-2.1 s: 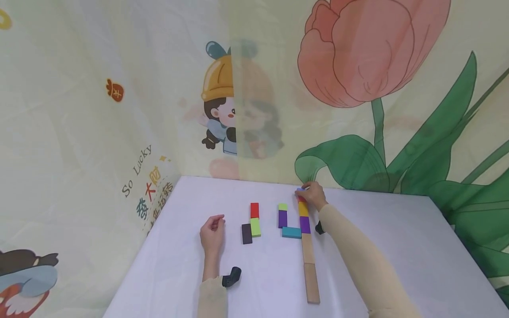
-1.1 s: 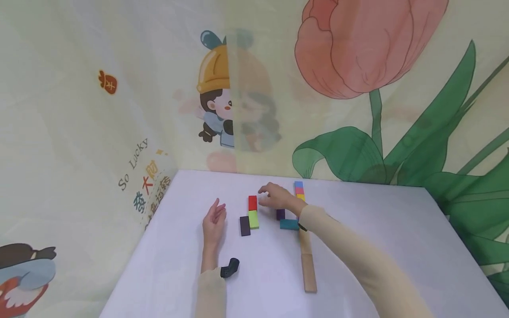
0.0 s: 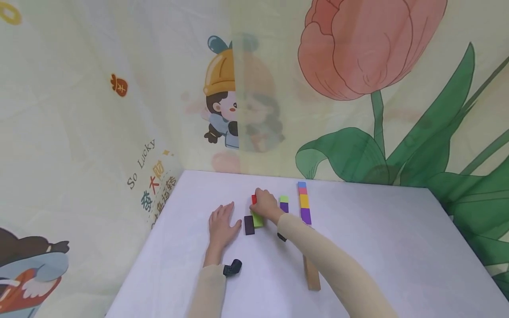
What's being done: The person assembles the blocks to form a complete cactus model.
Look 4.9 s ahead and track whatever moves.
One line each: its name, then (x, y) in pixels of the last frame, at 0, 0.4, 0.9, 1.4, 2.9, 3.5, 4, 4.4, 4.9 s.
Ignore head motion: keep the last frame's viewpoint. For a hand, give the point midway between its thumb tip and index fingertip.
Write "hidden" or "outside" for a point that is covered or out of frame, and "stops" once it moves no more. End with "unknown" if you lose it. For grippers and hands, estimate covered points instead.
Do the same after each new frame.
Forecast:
red rectangular block: (254, 201) (268, 189) (310, 206) (322, 217) (324, 236) stops
right hand: (252, 203) (267, 191) (309, 207) (321, 216) (323, 237) (321, 238) (290, 219) (254, 219) (251, 219)

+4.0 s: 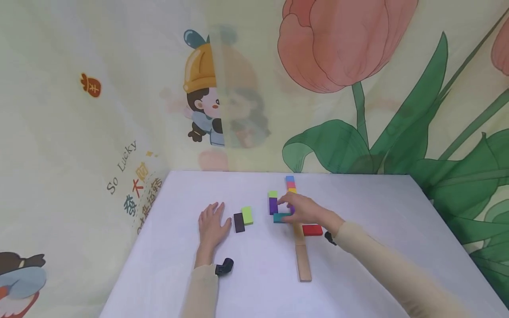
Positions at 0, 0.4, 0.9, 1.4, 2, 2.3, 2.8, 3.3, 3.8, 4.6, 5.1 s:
lime green rectangular block: (247, 216) (246, 216) (245, 216) (255, 202) (307, 196) (317, 207) (318, 211) (318, 212) (319, 215) stops
right hand: (279, 214) (243, 216) (240, 216) (249, 204) (303, 198) (312, 209) (313, 215) (315, 208) (315, 212) (315, 209) (258, 216)

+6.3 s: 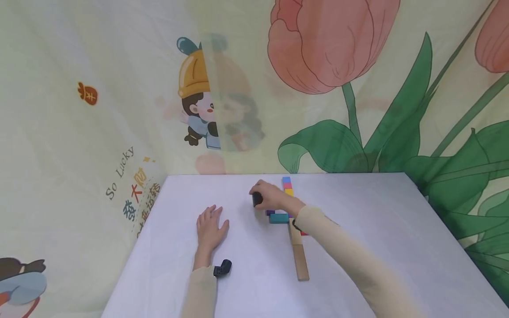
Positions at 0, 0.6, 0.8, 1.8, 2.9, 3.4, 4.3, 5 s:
dark brown rectangular block: (257, 199) (308, 193) (308, 196) (310, 199) stops
right hand: (251, 202) (303, 190) (305, 192) (308, 198) (326, 197) stops

